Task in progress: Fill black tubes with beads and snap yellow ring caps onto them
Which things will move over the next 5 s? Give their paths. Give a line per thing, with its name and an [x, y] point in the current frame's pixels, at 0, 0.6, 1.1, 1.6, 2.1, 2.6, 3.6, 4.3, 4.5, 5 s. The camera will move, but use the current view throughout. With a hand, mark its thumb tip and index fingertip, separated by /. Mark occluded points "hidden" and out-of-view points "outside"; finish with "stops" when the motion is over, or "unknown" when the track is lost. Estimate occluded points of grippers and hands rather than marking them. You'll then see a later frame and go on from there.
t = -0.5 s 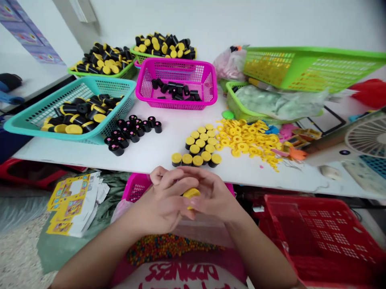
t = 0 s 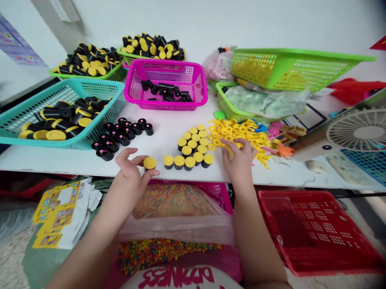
black tube: [150, 169] [163, 167] stops
yellow ring cap: [150, 163] [161, 162] stops
black tube: hidden hidden [115, 160] [163, 189] [172, 211] [176, 209] [154, 172] [163, 166] stops
yellow ring cap: hidden hidden [214, 145] [167, 187] [169, 199] [173, 208] [153, 166] [161, 160] stops
left hand: [157, 167]/[140, 152] [137, 155]/[125, 144] [123, 162]/[112, 156] [163, 200]/[160, 183] [160, 185]/[169, 175] unknown
right hand: [223, 147]/[220, 140] [221, 142]/[220, 141] [212, 156]/[213, 144] [183, 193]/[162, 190] [168, 218]/[163, 201] [183, 226]/[176, 196] [226, 153]/[231, 150] [240, 152]/[242, 143] [250, 149]/[248, 137] [229, 148]/[246, 133]

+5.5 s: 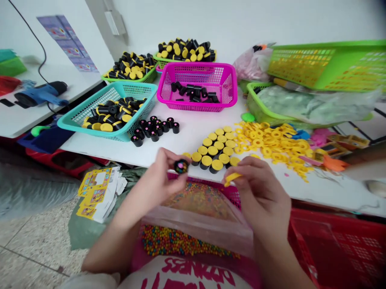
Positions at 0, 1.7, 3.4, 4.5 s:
black tube: [181, 166] [207, 197] [189, 162] [189, 162]
yellow ring cap: [233, 177] [207, 194] [189, 157] [189, 157]
black tube: hidden hidden [139, 145] [209, 192]
left hand: [185, 175]/[178, 162] [207, 209]/[211, 186] [148, 146]/[138, 142] [205, 190]/[204, 173]
right hand: [237, 176]/[233, 169] [212, 210]/[209, 175] unknown

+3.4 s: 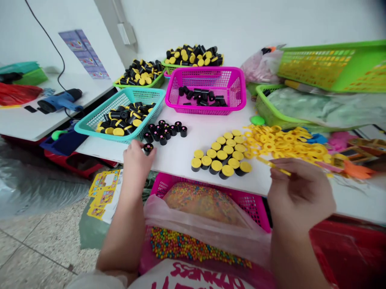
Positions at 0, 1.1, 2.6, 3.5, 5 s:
black tube: [148, 149] [222, 198] [214, 215] [219, 213] [193, 165]
yellow ring cap: hidden [223, 195] [214, 201] [223, 212] [193, 160]
left hand: [157, 150]/[147, 146] [218, 197]/[216, 179] [213, 183]/[222, 182] [223, 238]/[232, 199] [179, 151]/[172, 139]

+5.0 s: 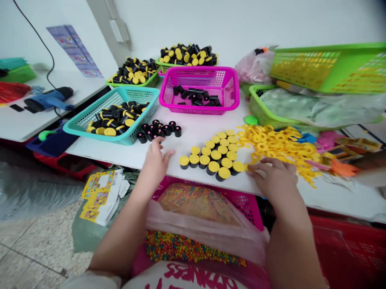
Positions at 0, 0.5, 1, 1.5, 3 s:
black tube: hidden [154, 140] [198, 188] [195, 194] [210, 216]
yellow ring cap: [247, 167] [246, 172] [221, 187] [199, 191] [209, 203]
left hand: [172, 151]/[165, 140] [159, 145]/[157, 143] [201, 194]/[206, 177] [198, 201]/[208, 184] [207, 190]/[209, 186]
right hand: [252, 167]/[250, 168] [247, 173]/[245, 172] [225, 191]/[225, 175] [214, 201]/[197, 190] [219, 221]/[209, 200]

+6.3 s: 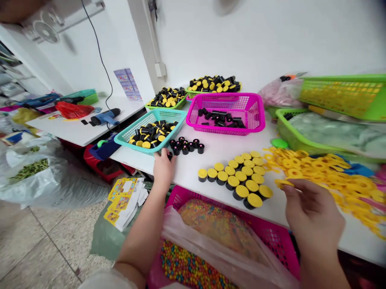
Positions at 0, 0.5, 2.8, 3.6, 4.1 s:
black tube: [169, 155] [230, 203] [198, 180] [208, 182] [208, 182]
yellow ring cap: [283, 184] [247, 208] [197, 175] [208, 176] [208, 176]
black tube: hidden hidden hidden [176, 149] [221, 198]
yellow ring cap: hidden hidden hidden [297, 186] [245, 206]
left hand: [174, 157]/[169, 153] [223, 209]/[224, 196] [197, 180]/[185, 158] [182, 151]/[174, 144] [229, 203]/[220, 189]
right hand: [283, 186]/[289, 181] [250, 205]/[243, 201] [310, 195]/[308, 192] [296, 183]/[292, 181] [253, 197]/[247, 197]

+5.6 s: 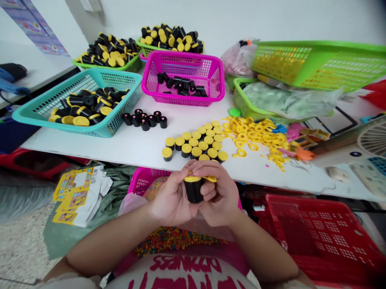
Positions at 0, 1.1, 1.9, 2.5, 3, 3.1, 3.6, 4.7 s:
black tube: [194, 191] [194, 202] [163, 157] stops
yellow ring cap: [193, 177] [193, 188] [163, 151] stops
black tube: hidden [146, 124] [146, 124] [142, 126] [183, 180] [185, 181] [178, 177] [188, 196]
yellow ring cap: hidden hidden [235, 156] [275, 148] [190, 180] [191, 180] [188, 178] [190, 182]
left hand: [192, 165]/[196, 177] [183, 188]/[192, 169] [155, 145]/[153, 133] [146, 130]/[140, 122] [193, 194]/[195, 171] [193, 195]/[195, 171] [180, 176]/[189, 159] [191, 169]/[193, 166]
right hand: [190, 196]/[195, 177] [193, 201]/[190, 185] [239, 156]/[233, 154] [268, 153]/[279, 147] [202, 198]/[192, 197] [202, 197]/[193, 193] [196, 194]/[188, 190] [199, 196]/[191, 180]

